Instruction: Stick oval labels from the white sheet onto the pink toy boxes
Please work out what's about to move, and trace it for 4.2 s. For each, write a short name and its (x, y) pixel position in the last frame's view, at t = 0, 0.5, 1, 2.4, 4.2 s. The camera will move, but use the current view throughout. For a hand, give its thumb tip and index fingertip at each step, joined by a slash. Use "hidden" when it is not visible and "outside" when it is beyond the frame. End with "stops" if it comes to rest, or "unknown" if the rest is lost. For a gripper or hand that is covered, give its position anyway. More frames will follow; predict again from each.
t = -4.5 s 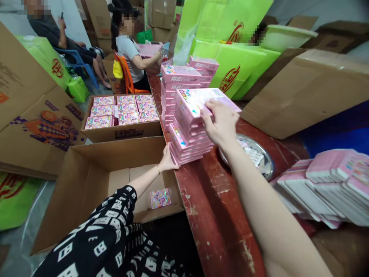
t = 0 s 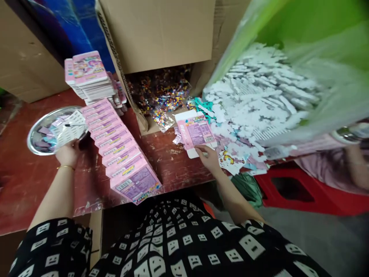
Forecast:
white label sheet: (70, 133) (69, 145) (117, 227) (85, 224) (113, 204)
left hand: (80, 142)/(76, 142) (81, 154)/(73, 161) unknown
right hand: (195, 150)/(193, 149) (192, 163)/(188, 162) (143, 207)/(139, 186) (130, 197)/(137, 197) (133, 168)/(126, 148)

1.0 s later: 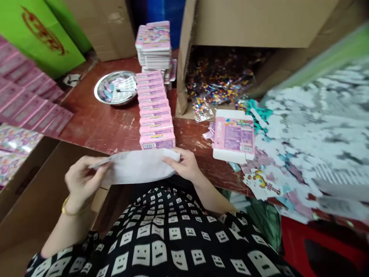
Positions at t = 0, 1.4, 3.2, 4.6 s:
white label sheet: (137, 166) (117, 154) (136, 154) (138, 151)
right hand: (161, 164)/(163, 149) (152, 154)/(156, 158) (161, 135)/(163, 115) (151, 128)/(158, 127)

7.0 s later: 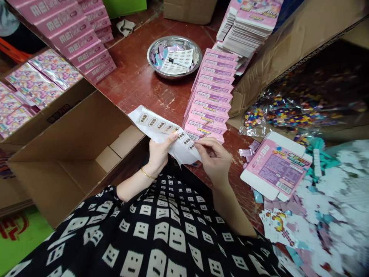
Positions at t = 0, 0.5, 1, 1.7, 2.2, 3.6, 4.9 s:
white label sheet: (164, 134) (164, 133) (164, 133) (165, 131) (166, 130) (183, 164) (193, 174)
oval label: (191, 145) (186, 144) (218, 101) (213, 100) (212, 101) hidden hidden
left hand: (178, 133)/(171, 127) (179, 133)/(172, 128) (175, 130)/(168, 125) (174, 127)/(168, 123) (176, 126)/(169, 122) (175, 158)/(173, 143) (178, 138)/(168, 146)
right hand: (197, 144)/(195, 144) (191, 147)/(202, 132) (208, 112)/(216, 94) (212, 98)/(215, 97) (209, 102)/(213, 100) (197, 155)/(197, 156) (203, 151)/(207, 136)

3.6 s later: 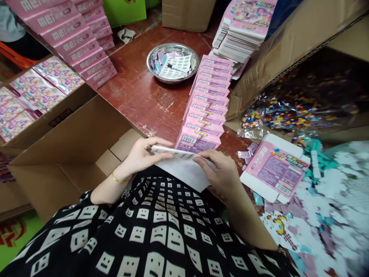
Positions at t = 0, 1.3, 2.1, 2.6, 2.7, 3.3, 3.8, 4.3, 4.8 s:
white label sheet: (182, 165) (191, 175) (182, 167) (183, 165) (187, 164) (182, 154) (187, 163) (186, 161) (186, 166)
left hand: (173, 160)/(171, 146) (176, 140)/(167, 149) (164, 133)/(156, 143) (165, 131)/(157, 141) (166, 131)/(160, 141) (170, 138)/(174, 136) (176, 143)/(173, 143) (176, 141)/(176, 139) (173, 136)/(170, 140)
right hand: (195, 157)/(195, 158) (200, 153)/(204, 139) (216, 84)/(217, 81) (215, 90)/(222, 68) (218, 85)/(225, 69) (183, 140)/(183, 139) (184, 141)/(184, 140) (178, 140)/(185, 113) (185, 139)/(187, 121)

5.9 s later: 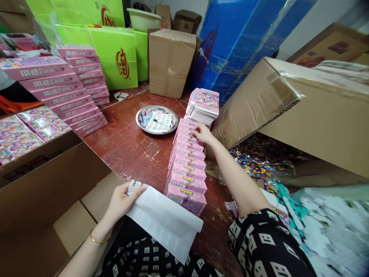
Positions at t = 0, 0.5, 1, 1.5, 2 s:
white label sheet: (165, 219) (170, 217) (170, 230) (174, 240) (164, 215)
oval label: (133, 184) (139, 183) (151, 195) (151, 195) (192, 119)
left hand: (146, 186)/(142, 191) (149, 188)/(147, 191) (150, 191)/(146, 201) (150, 193)/(146, 207) (130, 184)/(133, 193)
right hand: (192, 132)/(193, 131) (186, 137)/(185, 137) (158, 192)/(157, 194) (154, 194)/(150, 182) (194, 123)/(199, 114)

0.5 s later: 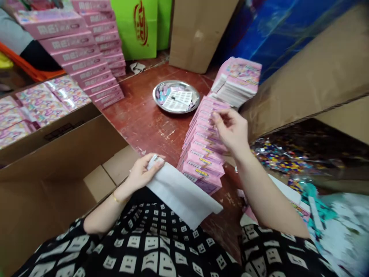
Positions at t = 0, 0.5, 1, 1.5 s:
white label sheet: (183, 192) (184, 204) (188, 212) (177, 190)
oval label: (155, 158) (166, 170) (168, 170) (220, 96)
left hand: (164, 163)/(161, 167) (166, 166)/(161, 175) (166, 168)/(161, 180) (147, 158)/(148, 167)
right hand: (209, 116)/(207, 116) (174, 169)/(173, 170) (170, 170)/(167, 158) (221, 100)/(229, 90)

